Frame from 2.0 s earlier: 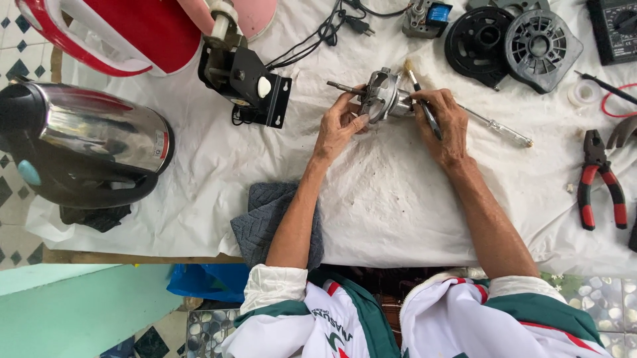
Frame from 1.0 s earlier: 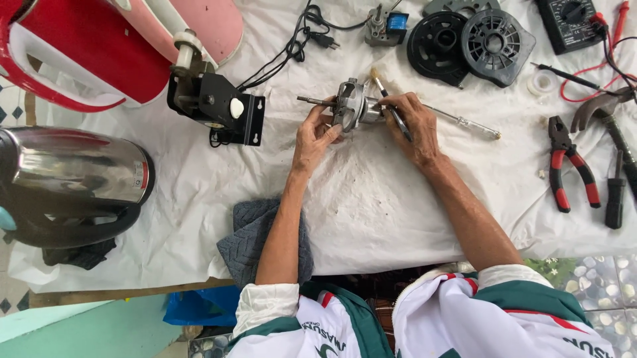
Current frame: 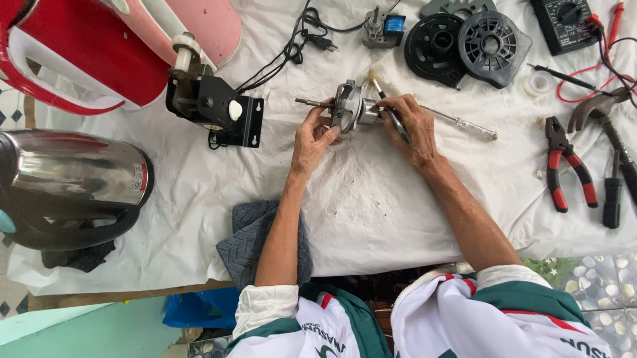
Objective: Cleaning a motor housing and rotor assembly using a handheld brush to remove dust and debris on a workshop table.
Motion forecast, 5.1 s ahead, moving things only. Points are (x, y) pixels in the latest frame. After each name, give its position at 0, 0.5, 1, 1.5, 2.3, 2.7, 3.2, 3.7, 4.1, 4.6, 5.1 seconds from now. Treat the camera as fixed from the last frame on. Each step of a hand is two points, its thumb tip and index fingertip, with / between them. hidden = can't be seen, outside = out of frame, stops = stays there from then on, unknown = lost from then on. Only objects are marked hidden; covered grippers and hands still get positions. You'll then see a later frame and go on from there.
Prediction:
gray-handled paintbrush: (389, 106) (390, 106) (389, 106) (389, 107) (412, 99) (408, 112) (400, 113) (398, 113) stops
right hand: (383, 112)/(378, 103) (384, 113)/(379, 103) (384, 113)/(379, 103) (383, 112)/(379, 103) (413, 91)/(402, 95) (414, 92)/(398, 107) (404, 96)/(396, 110) (400, 97)/(391, 110) stops

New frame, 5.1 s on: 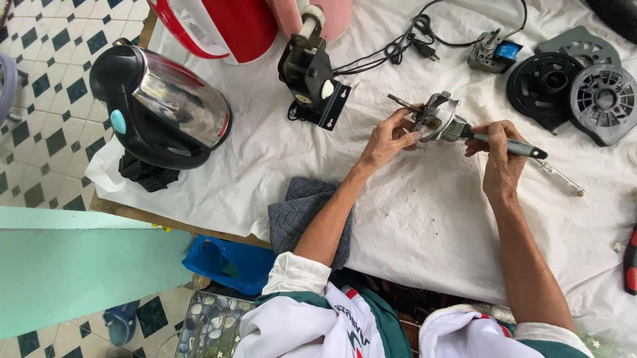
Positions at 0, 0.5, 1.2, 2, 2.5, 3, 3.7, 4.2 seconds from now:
gray-handled paintbrush: (486, 138) (486, 137) (495, 144) (539, 138) (524, 138) (530, 136) (534, 130) (539, 133)
right hand: (495, 124)/(476, 133) (495, 126)/(477, 132) (495, 125)/(476, 133) (552, 123)/(524, 133) (533, 119)/(509, 129) (537, 116)/(514, 126) (540, 113)/(517, 123) (543, 116)/(519, 127)

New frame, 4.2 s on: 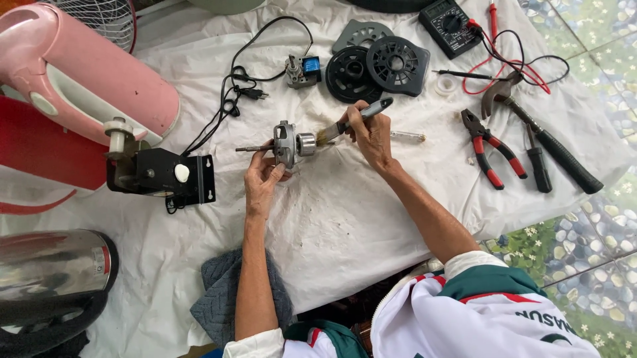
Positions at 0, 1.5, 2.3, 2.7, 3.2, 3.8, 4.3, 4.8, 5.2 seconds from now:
gray-handled paintbrush: (354, 119) (358, 116) (356, 118) (355, 116) (354, 117) (355, 119) (346, 131) (339, 140) (337, 140)
right hand: (346, 107)/(340, 122) (351, 106)/(346, 119) (348, 106)/(343, 124) (349, 105)/(345, 120) (348, 105)/(343, 121) (348, 106)/(345, 128) (332, 129)/(337, 135) (329, 144)/(325, 140) (328, 144)/(321, 140)

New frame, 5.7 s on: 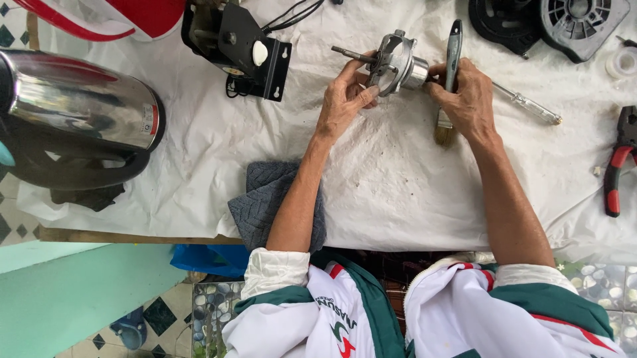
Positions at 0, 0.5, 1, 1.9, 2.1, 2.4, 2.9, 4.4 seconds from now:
gray-handled paintbrush: (450, 82) (450, 82) (496, 70) (502, 62) (510, 60) (504, 61) (510, 60) (470, 74)
right hand: (435, 85)/(429, 75) (436, 84)/(432, 75) (486, 50)/(475, 56) (483, 48)/(469, 73) (491, 46)/(479, 62) (488, 44)/(482, 59) (491, 44)/(481, 49) (454, 65)/(446, 59)

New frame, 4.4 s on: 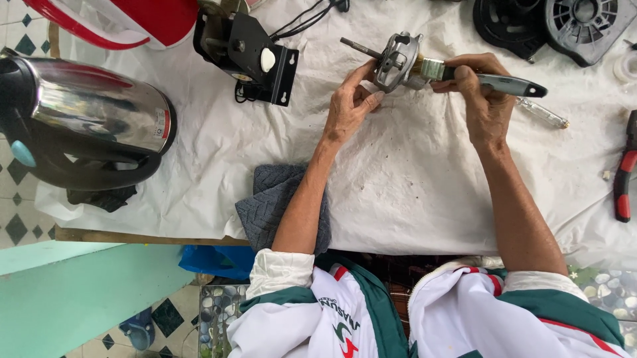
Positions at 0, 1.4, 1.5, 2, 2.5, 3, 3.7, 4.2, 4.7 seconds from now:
gray-handled paintbrush: (473, 79) (459, 82) (462, 80) (464, 83) (455, 85) stops
right hand: (457, 69)/(449, 64) (448, 72)/(439, 71) (448, 73)/(440, 71) (455, 69)/(439, 85) (443, 72)/(432, 88) (441, 71)/(429, 85) stops

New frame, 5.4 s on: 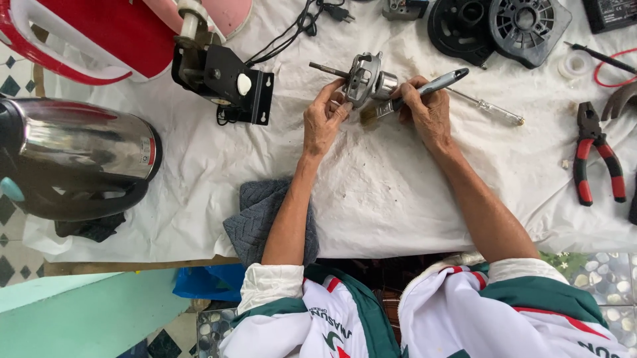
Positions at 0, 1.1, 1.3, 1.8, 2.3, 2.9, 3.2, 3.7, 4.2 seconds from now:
gray-handled paintbrush: (414, 94) (414, 94) (414, 95) (413, 95) (413, 95) (414, 95) (414, 96) (467, 70) (420, 93)
right hand: (403, 83)/(396, 94) (403, 84)/(396, 94) (403, 84)/(395, 93) (402, 84)/(395, 94) (403, 83)/(396, 94) (401, 83)/(394, 95) (401, 83)/(394, 94) (457, 57)/(445, 67) (408, 83)/(404, 83)

